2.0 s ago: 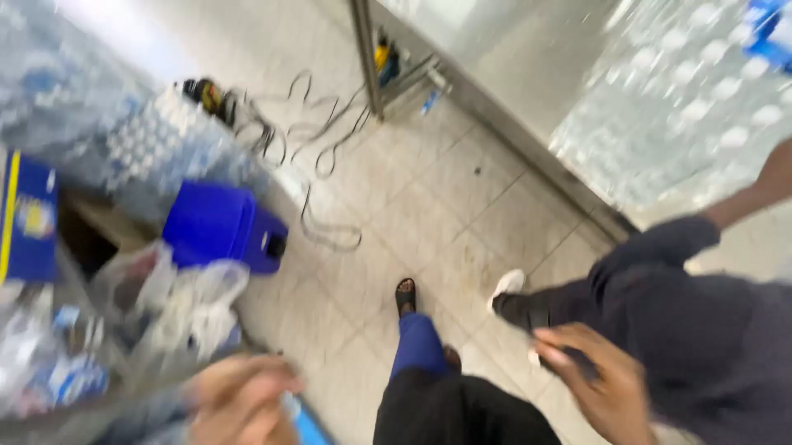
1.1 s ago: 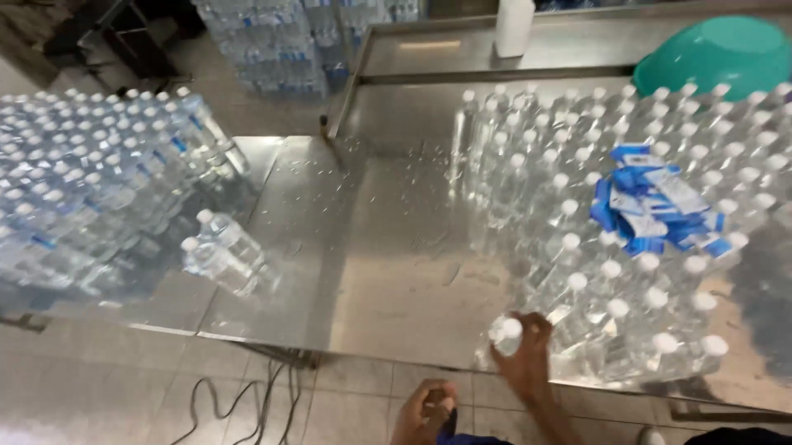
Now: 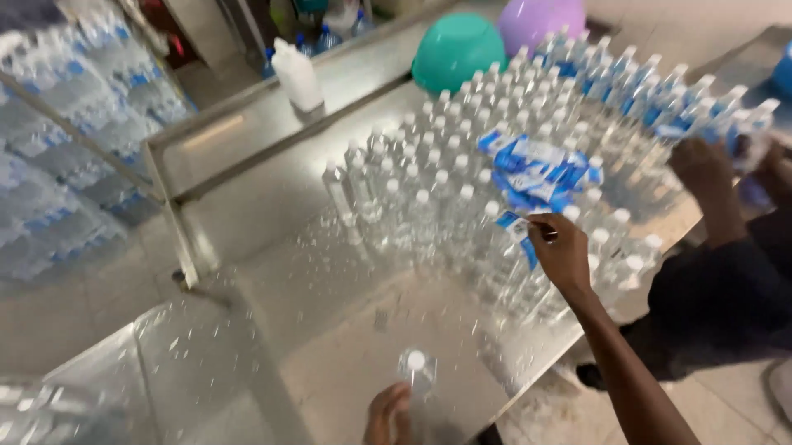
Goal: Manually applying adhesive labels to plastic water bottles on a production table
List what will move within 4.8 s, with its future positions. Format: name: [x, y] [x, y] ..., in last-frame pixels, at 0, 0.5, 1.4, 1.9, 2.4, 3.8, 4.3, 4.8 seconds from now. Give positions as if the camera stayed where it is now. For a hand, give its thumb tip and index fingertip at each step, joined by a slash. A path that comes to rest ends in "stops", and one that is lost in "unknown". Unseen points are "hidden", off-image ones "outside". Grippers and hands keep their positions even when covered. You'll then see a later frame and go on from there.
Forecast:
blue and white label: [517, 235] [455, 354] [463, 356] [458, 371] [457, 391] [421, 377] [423, 368] [423, 364]
left hand: [407, 402]/[403, 386] [450, 354]/[447, 327] [448, 338]/[463, 366] [453, 352]/[443, 351] [439, 378]/[444, 386] [412, 370]/[409, 379] [409, 361]/[403, 367] [417, 382]/[394, 364]
right hand: [532, 229]/[527, 223] [474, 321]/[465, 309] [448, 317]/[465, 336] [451, 328]/[446, 330] [454, 369]/[460, 366] [446, 377]/[445, 372] [450, 372]/[443, 371] [436, 346]/[426, 339]

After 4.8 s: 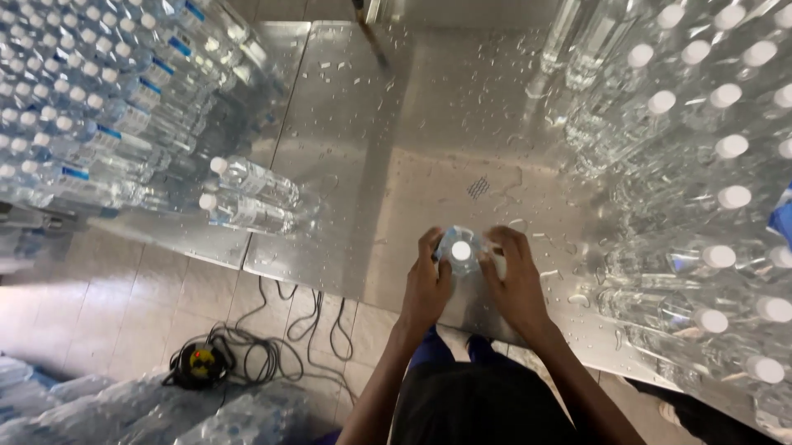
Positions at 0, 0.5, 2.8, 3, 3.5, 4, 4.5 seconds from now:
clear water bottle with white cap: [462, 252] [463, 255] [287, 203] stops
blue and white label: [459, 256] [464, 263] [276, 205] stops
clear water bottle with white cap: [625, 136] [625, 136] [576, 167] [539, 200] [493, 243] stops
blue and white label: hidden hidden hidden hidden hidden outside [473, 255]
left hand: [442, 262]/[440, 232] [439, 260]/[444, 237] [308, 261]/[317, 260] [375, 284]/[359, 270] [440, 255]/[427, 222] [438, 248]/[453, 240] [479, 258]/[480, 249]
right hand: [484, 256]/[485, 241] [488, 259]/[487, 243] [585, 142]/[621, 99] [542, 195]/[562, 150] [675, 233]/[693, 201] outside [514, 257]/[528, 228]

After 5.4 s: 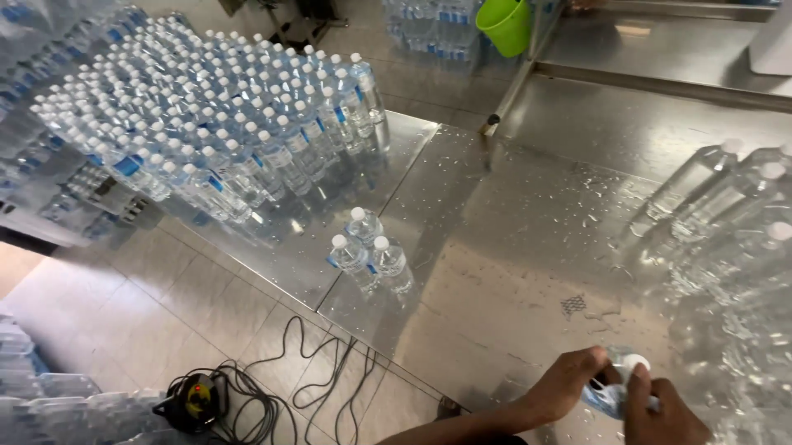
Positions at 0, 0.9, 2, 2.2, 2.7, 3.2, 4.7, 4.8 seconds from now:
blue and white label: [606, 396] [609, 405] [617, 413] [659, 366] [634, 374] [628, 373] stops
left hand: [603, 350]/[613, 382] [629, 396]/[628, 400] [637, 355]/[614, 389] [656, 352]/[633, 352] [623, 353]/[631, 354] [614, 352]/[610, 349] [612, 363]/[616, 336] [609, 363]/[614, 338]
right hand: [644, 368]/[636, 391] [624, 420]/[628, 404] [647, 441]/[644, 425] [672, 396]/[667, 391] [639, 405]/[631, 392] [629, 407]/[630, 388] [650, 387]/[649, 364] [649, 388]/[649, 365]

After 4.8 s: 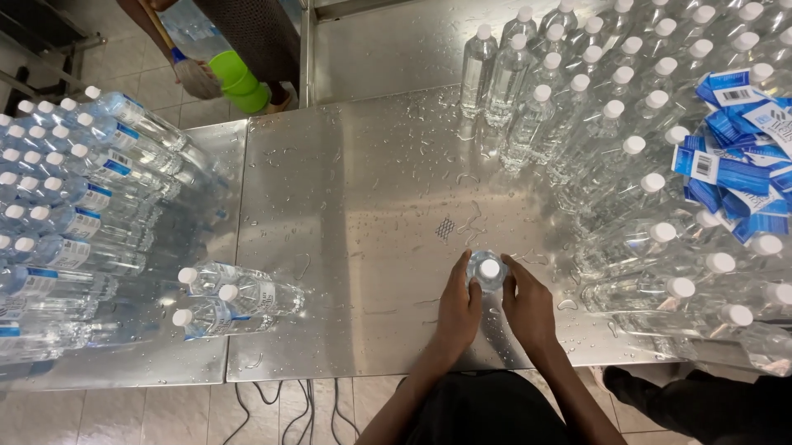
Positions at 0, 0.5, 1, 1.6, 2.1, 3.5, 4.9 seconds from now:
clear water bottle with white cap: [488, 271] [488, 272] [487, 272] [486, 275] [463, 286] [249, 324] [249, 324]
blue and white label: [486, 277] [487, 279] [486, 280] [479, 284] [448, 292] [246, 327] [246, 327]
left hand: [472, 279]/[468, 253] [478, 288]/[468, 254] [466, 282]/[464, 255] [457, 273]/[464, 268] [427, 283]/[435, 285] [320, 333]/[259, 342] [413, 305]/[415, 289]
right hand: [510, 277]/[503, 258] [502, 291]/[507, 261] [512, 279]/[504, 256] [473, 316]/[500, 265] [446, 310]/[471, 274] [512, 125]/[561, 80] [700, 163]/[691, 154]

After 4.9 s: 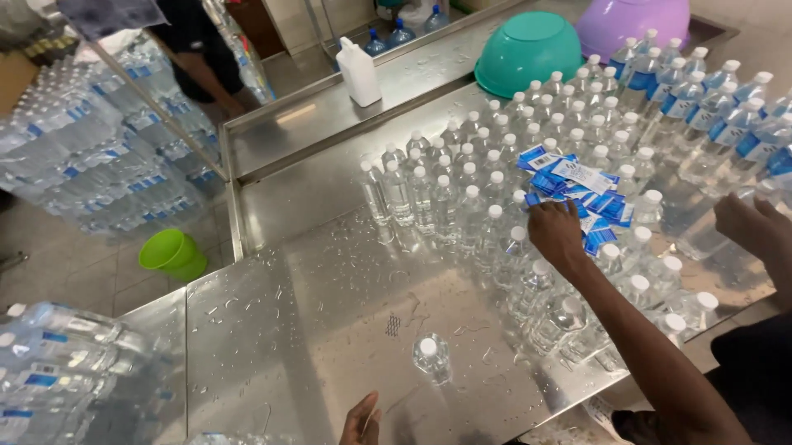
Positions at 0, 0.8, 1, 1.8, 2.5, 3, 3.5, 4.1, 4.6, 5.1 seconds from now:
blue and white label: [544, 200] [441, 352] [429, 376] [414, 376] [414, 403] [439, 403] [409, 365] [427, 358] stops
left hand: [376, 416]/[374, 399] [433, 349]/[434, 342] [398, 348]/[419, 371] [417, 385]/[403, 360] [407, 381]/[398, 382] [406, 393]/[431, 427] [390, 363]/[395, 359] [410, 353]/[417, 341] [408, 361]/[411, 347] [407, 357]/[401, 339]
right hand: [536, 215]/[529, 210] [449, 325]/[454, 331] [429, 366]/[444, 362] [417, 342]/[439, 359] [410, 381]/[403, 375] [432, 377]/[434, 381] [425, 384]/[423, 375] [438, 377]/[439, 370] [436, 348]/[432, 343] [436, 342]/[429, 333]

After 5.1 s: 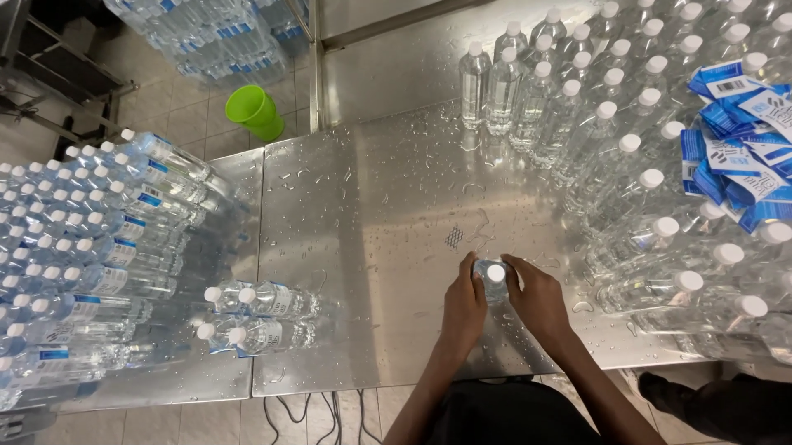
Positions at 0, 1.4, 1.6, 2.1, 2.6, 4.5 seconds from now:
clear water bottle with white cap: [494, 277] [496, 279] [493, 281] [492, 285] [431, 304] hidden
blue and white label: [494, 283] [495, 287] [492, 288] [484, 291] [427, 308] hidden
clear water bottle with white cap: [556, 124] [556, 124] [556, 124] [556, 124] hidden [521, 236]
left hand: [476, 276]/[473, 255] [472, 283]/[475, 264] [468, 284]/[471, 266] [464, 287]/[467, 286] [383, 325]/[389, 317] [421, 323]/[425, 310]
right hand: [510, 268]/[503, 257] [518, 277]/[512, 257] [512, 281]/[514, 257] [472, 309]/[500, 271] [419, 330]/[442, 294] [513, 223]/[521, 208]

